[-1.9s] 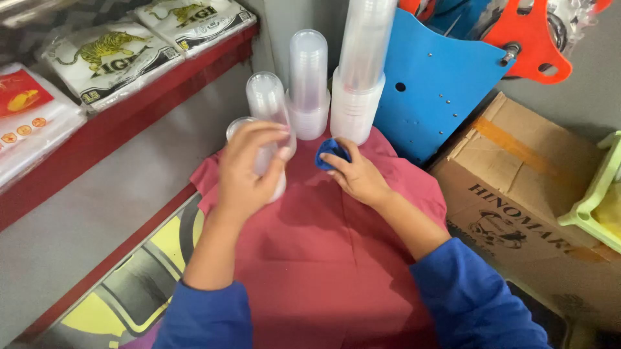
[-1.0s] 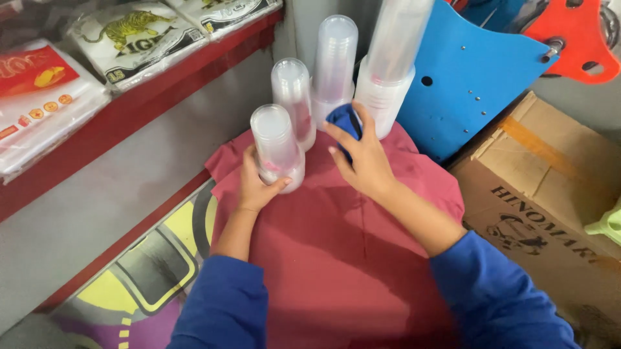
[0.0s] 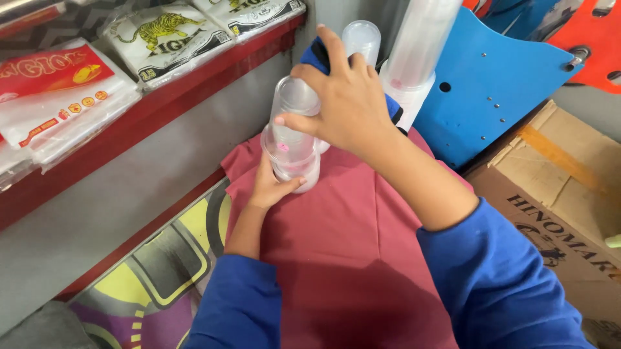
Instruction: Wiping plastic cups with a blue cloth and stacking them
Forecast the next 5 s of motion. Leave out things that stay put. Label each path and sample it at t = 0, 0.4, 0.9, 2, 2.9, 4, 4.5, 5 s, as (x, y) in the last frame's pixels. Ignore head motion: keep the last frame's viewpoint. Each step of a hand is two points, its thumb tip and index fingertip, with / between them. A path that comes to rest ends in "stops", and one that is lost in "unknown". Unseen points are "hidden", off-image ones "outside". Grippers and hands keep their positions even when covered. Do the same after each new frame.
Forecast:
blue cloth: (344, 80) (397, 71) (424, 148) (395, 147) (390, 158) (386, 158) (377, 144) (378, 155)
clear plastic cup: (293, 126) (333, 95) (372, 138) (362, 164) (360, 177) (366, 183) stops
left hand: (304, 178)/(278, 137) (301, 177)/(273, 141) (288, 181)/(250, 141) (378, 178)/(350, 142) (380, 186)/(364, 143) (370, 173)/(368, 146) stops
right hand: (273, 119)/(296, 75) (352, 83)/(363, 47) (412, 115)/(402, 97) (397, 135)/(397, 110) (363, 170)/(367, 143) (379, 170)/(366, 151) (374, 155)/(378, 131) (368, 168)/(368, 140)

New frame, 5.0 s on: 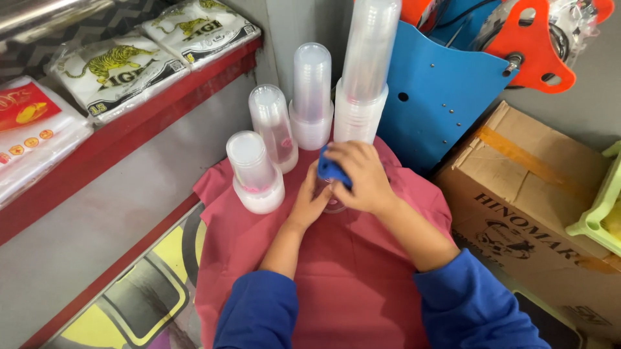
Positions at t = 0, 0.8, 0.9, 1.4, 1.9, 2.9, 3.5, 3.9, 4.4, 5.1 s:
blue cloth: (335, 169) (339, 167) (344, 168) (336, 162) (349, 172) (356, 180) (361, 172) (366, 174) stops
clear plastic cup: (332, 194) (335, 193) (334, 195) (333, 192) (335, 186) (333, 180) (336, 185) (341, 190) (346, 196) (341, 193)
left hand: (333, 186)/(326, 157) (335, 186)/(327, 155) (335, 186)/(328, 156) (338, 186)/(327, 156) (339, 187)/(327, 157) (343, 187)/(326, 160) (341, 173)/(330, 151) (356, 188)/(341, 161) (358, 194)/(342, 153) (361, 190)/(336, 161)
right hand: (327, 182)/(323, 155) (334, 174)/(330, 155) (333, 183)/(326, 164) (331, 171)/(328, 152) (337, 161)/(338, 144) (353, 161)/(357, 146) (360, 177)/(367, 141) (367, 159)/(374, 137) (372, 154)/(376, 137) (367, 162)/(373, 141)

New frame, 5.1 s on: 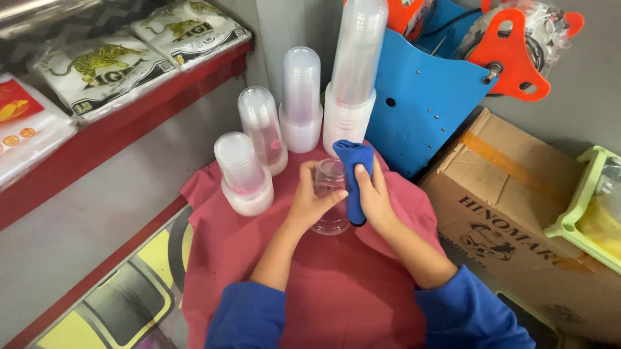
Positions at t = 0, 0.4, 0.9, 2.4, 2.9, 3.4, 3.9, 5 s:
blue cloth: (355, 178) (358, 178) (356, 177) (347, 175) (348, 182) (350, 174) (339, 175) (348, 178)
clear plastic cup: (330, 196) (334, 195) (331, 191) (319, 182) (318, 183) (324, 180) (310, 173) (320, 186)
left hand: (350, 193)/(325, 164) (348, 189)/(327, 155) (347, 184)/(330, 154) (319, 170)/(309, 152) (325, 181)/(302, 151) (339, 199)/(318, 155) (321, 175)/(296, 149) (339, 198)/(315, 158)
right hand: (355, 165)/(361, 145) (358, 161)/(366, 142) (358, 154)/(369, 140) (347, 160)/(353, 137) (348, 156)/(354, 139) (354, 161)/(360, 136) (339, 175)/(347, 149) (348, 166)/(354, 144)

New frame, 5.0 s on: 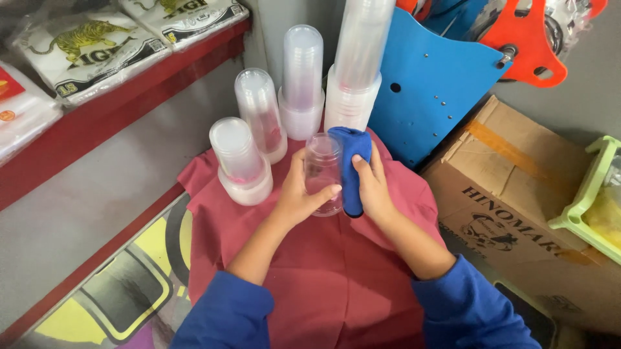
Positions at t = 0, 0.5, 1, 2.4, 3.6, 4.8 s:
blue cloth: (352, 167) (350, 167) (354, 168) (339, 173) (333, 174) (333, 165)
clear plastic cup: (323, 174) (319, 166) (325, 181) (313, 170) (324, 197) (325, 191)
left hand: (343, 187)/(318, 145) (327, 169)/(304, 147) (331, 184)/(325, 154) (320, 180)/(291, 132) (339, 198)/(325, 158) (342, 196)/(329, 155)
right hand: (352, 154)/(359, 130) (362, 150)/(362, 132) (366, 150)/(356, 132) (343, 182)/(347, 151) (323, 183)/(319, 158) (328, 167)/(332, 147)

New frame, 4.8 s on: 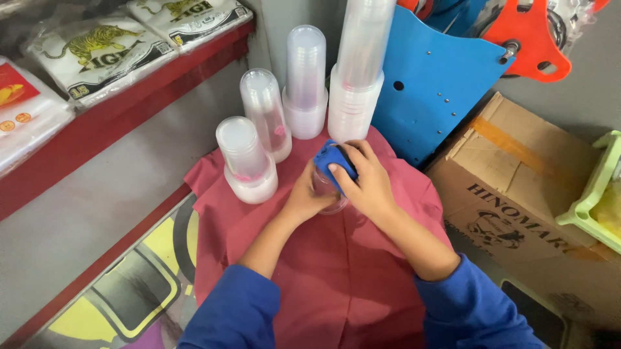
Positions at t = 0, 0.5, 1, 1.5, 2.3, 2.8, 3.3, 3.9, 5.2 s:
blue cloth: (335, 163) (331, 171) (360, 167) (350, 181) stops
clear plastic cup: (328, 189) (324, 199) (326, 178) (317, 164) (337, 173) (334, 169) (340, 173) (338, 172) (331, 168)
left hand: (345, 194)/(331, 154) (341, 198)/(333, 162) (344, 189)/(319, 145) (325, 186)/(295, 147) (350, 201)/(320, 145) (339, 195)/(313, 153) (336, 201)/(323, 146) (340, 201)/(323, 146) (341, 196)/(315, 145)
right hand: (331, 165)/(333, 146) (317, 184)/(317, 159) (364, 140)/(361, 137) (346, 148)/(338, 162) (352, 150)/(339, 153) (354, 146)/(345, 156) (353, 144)/(348, 156) (352, 142)/(344, 154) (353, 148)/(354, 141)

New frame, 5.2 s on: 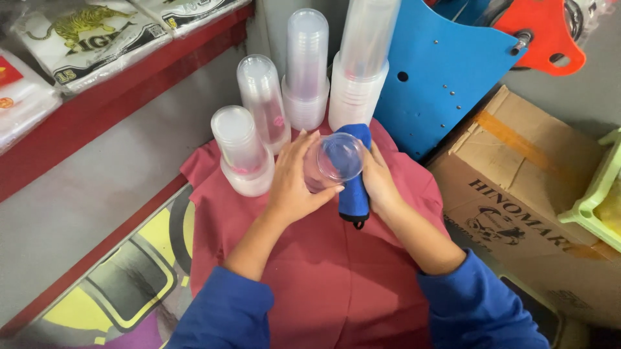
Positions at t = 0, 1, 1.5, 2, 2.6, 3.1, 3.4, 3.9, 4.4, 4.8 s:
blue cloth: (354, 174) (357, 154) (343, 174) (351, 165) (356, 171) (357, 165) (358, 168) (345, 176) (347, 168) (351, 175)
clear plastic cup: (333, 162) (310, 135) (306, 141) (305, 148) (314, 141) (307, 147) (313, 141) (304, 145) (303, 146) (316, 140)
left hand: (343, 191)/(317, 137) (318, 174)/(305, 138) (323, 169)/(302, 133) (323, 181)/(303, 131) (315, 166)/(307, 135) (318, 177)/(312, 140) (315, 167)/(303, 135) (320, 174)/(305, 138) (322, 170)/(302, 138) (312, 161)/(304, 143)
right hand: (356, 141)/(356, 133) (347, 166)/(364, 138) (332, 197)/(344, 170) (341, 175)/(355, 152) (341, 182)/(360, 165) (344, 170)/(359, 156) (346, 181)/(363, 160) (335, 192)/(346, 169) (340, 182)/(349, 159) (342, 198)/(354, 168)

